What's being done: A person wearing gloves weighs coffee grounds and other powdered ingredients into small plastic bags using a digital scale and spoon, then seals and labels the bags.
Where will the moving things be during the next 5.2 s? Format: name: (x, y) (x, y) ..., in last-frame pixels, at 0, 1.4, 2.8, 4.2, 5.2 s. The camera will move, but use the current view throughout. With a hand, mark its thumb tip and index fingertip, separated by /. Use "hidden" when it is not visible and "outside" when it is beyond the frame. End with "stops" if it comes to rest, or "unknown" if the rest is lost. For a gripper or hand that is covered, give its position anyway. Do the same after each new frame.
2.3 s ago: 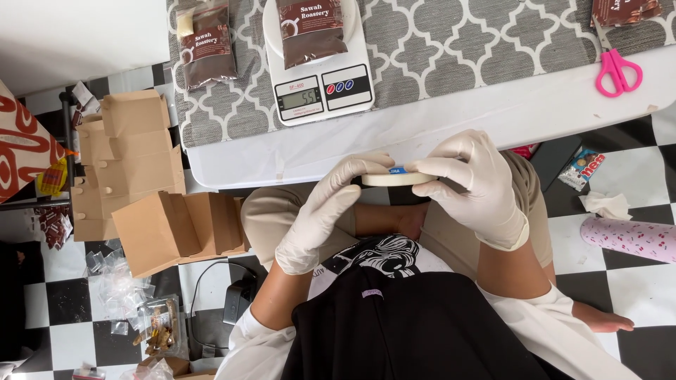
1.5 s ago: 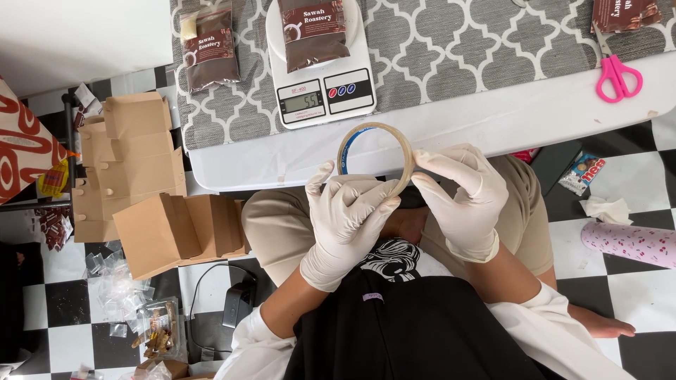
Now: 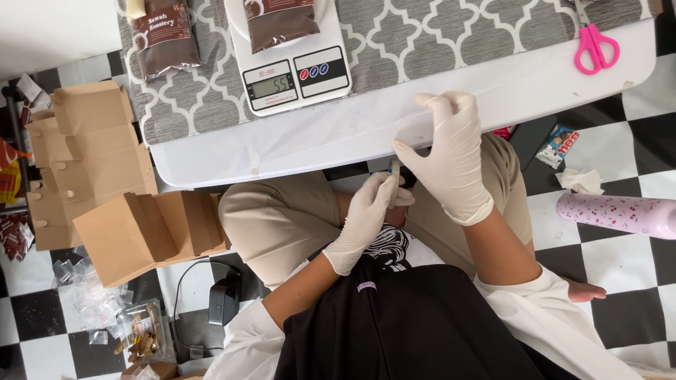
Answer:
roll of clear tape: (394, 184) (396, 191) (388, 212) (436, 34) (436, 34)
pink scissors: (594, 42) (455, 178) (554, 72) (548, 38) (548, 38)
left hand: (391, 181)/(401, 181) (399, 180)/(400, 171) (399, 210)/(402, 202) (386, 105)/(394, 85) (389, 169)/(396, 167)
right hand: (395, 147)/(421, 99) (460, 206)/(459, 177) (558, 99)/(544, 75) (547, 207)/(561, 233) (408, 154)/(407, 164)

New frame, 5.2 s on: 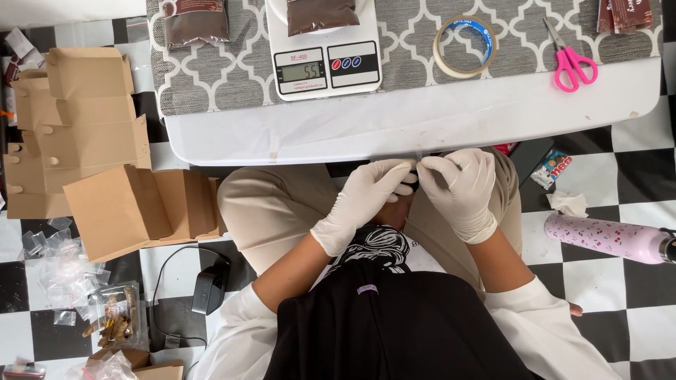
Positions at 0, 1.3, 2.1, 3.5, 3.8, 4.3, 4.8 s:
labelled bag of coffee grounds: (322, 11) (322, 11) outside outside outside outside outside
strip of clear tape: (418, 157) outside outside outside outside outside hidden
left hand: (410, 167)/(413, 166) outside outside outside outside outside outside
right hand: (428, 155)/(426, 164) outside outside outside outside outside outside

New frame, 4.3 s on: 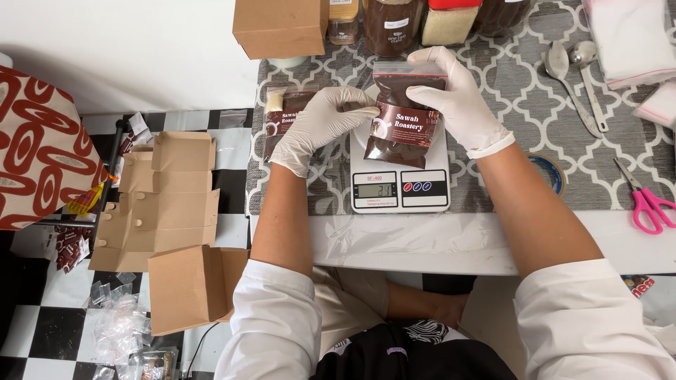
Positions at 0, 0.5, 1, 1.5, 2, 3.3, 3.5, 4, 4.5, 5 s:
labelled bag of coffee grounds: (405, 117) (405, 126) (411, 136) (408, 137) (409, 134) (404, 130) (403, 130) (393, 135) (399, 135) (399, 135)
left hand: (376, 113)/(375, 114) (385, 119)/(376, 124) (390, 124)/(386, 128) (375, 96)/(348, 128) (353, 80)/(342, 103) (389, 124)/(383, 128) (381, 125)/(378, 131) (344, 96)/(333, 105) (215, 278)/(130, 275) (219, 315)/(147, 304)
right hand: (412, 93)/(410, 62) (389, 105)/(401, 57) (393, 116)/(405, 99) (395, 118)/(403, 97) (396, 114)/(408, 94) (411, 91)/(408, 82) (413, 85)/(413, 79) (388, 101)/(390, 78) (405, 137)/(400, 93) (533, 282)/(525, 236)

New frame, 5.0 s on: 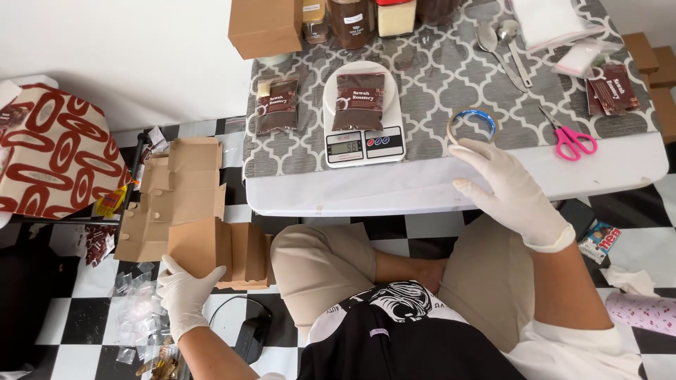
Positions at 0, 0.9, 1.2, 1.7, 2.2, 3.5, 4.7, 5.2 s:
square glass jar of cream powder: (396, 18) (396, 18) (396, 18) hidden hidden (453, 65) (456, 66) (454, 58)
red square lid: (395, 1) hidden hidden hidden hidden (464, 14) (438, 5) (476, 6)
left hand: (222, 268)/(162, 258) (360, 185)/(340, 146) (395, 183)/(382, 140) (396, 187)/(390, 146) (395, 189)/(392, 146) (460, 101)/(416, 32) (456, 85)/(435, 40) (457, 89)/(436, 47)
right hand: (455, 182)/(448, 149) (587, 211)/(560, 192) (634, 189)/(591, 186) unknown

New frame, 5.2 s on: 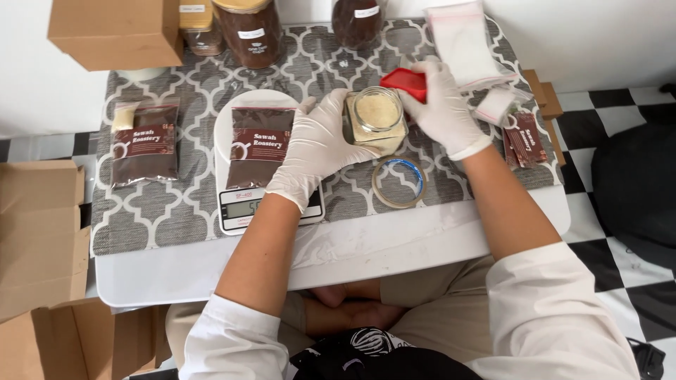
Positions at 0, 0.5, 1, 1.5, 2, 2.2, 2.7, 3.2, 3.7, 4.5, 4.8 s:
square glass jar of cream powder: (377, 122) (374, 120) (375, 122) (362, 140) stops
red square lid: (405, 84) (390, 100) stops
pack of small zip bags: (499, 103) (489, 109) (499, 92) (380, 83) (366, 102) (365, 108) (384, 105) (426, 51) (400, 74) (413, 57) (403, 74)
left hand: (381, 153)/(356, 100) (385, 152)/(355, 105) (384, 157)/(350, 86) (377, 106)/(380, 83) (371, 103)/(364, 94) (362, 103)/(369, 94) (346, 87)/(386, 70) (342, 81)/(344, 46) (344, 88)/(350, 55) (347, 88)/(351, 60) (345, 87)/(349, 65)
right hand: (398, 92)/(414, 66) (469, 103)/(484, 93) (516, 98)/(504, 92) (417, 108)/(394, 96) (407, 114)/(399, 81) (404, 118)/(393, 92) (402, 112)/(392, 87) (452, 56)/(453, 53) (421, 81)/(422, 77) (420, 74)/(428, 70) (409, 98)/(417, 90)

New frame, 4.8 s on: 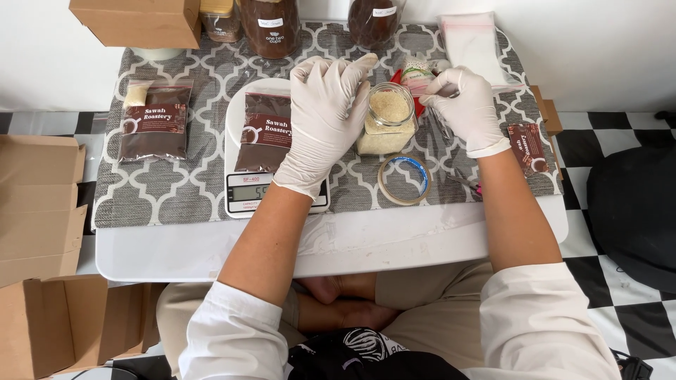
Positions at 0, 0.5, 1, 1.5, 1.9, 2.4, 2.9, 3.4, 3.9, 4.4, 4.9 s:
pack of small zip bags: (417, 76) (414, 73) (412, 73) (405, 68) stops
small clear zip bag: hidden hidden hidden (412, 93) (394, 99) (392, 118) (402, 106) (407, 94) (407, 98) (402, 108) (399, 108)
left hand: (363, 81)/(370, 59) (365, 85)/(374, 65) (365, 85)/(373, 65) (401, 107)/(403, 82) (371, 104)/(382, 99) (363, 112)/(385, 102) (408, 108)/(379, 104) (394, 104)/(391, 102) (418, 116)/(401, 84) (416, 111)/(408, 84) (406, 114)/(400, 96)
right hand: (421, 101)/(428, 94) (417, 98)/(428, 90) (430, 93)/(431, 85) (427, 95)/(419, 89) (409, 109)/(403, 101) (401, 122)/(400, 118) (406, 110)/(409, 104) (406, 109)/(409, 106) (422, 102)/(424, 97) (419, 108)/(419, 103) (423, 109)/(411, 99)

